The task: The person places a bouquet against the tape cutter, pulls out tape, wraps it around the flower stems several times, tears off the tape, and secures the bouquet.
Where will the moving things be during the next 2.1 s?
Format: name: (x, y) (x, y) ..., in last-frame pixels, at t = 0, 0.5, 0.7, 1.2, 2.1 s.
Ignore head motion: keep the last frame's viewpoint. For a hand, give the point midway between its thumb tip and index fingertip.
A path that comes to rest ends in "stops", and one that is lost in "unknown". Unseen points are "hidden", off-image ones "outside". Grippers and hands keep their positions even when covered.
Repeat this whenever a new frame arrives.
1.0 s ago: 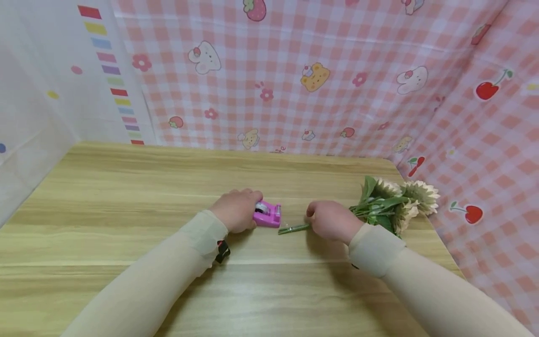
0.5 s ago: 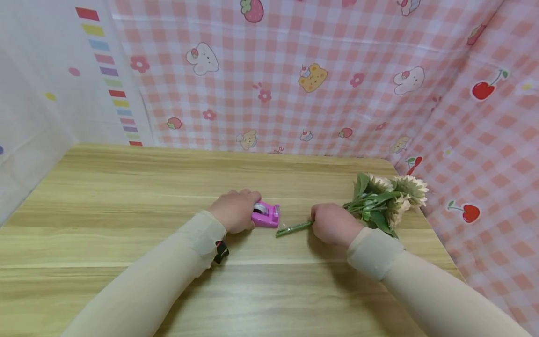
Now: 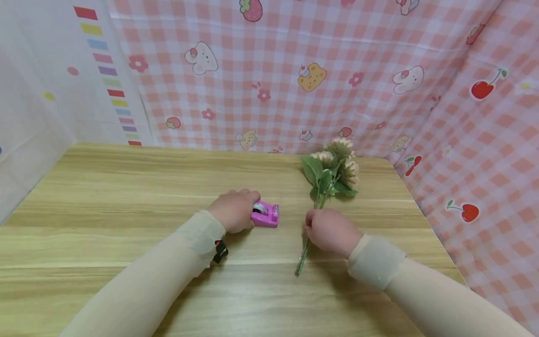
bouquet of cream flowers: (323, 192) (309, 193) (305, 192) stops
right hand: (305, 226) (304, 235) (305, 237) stops

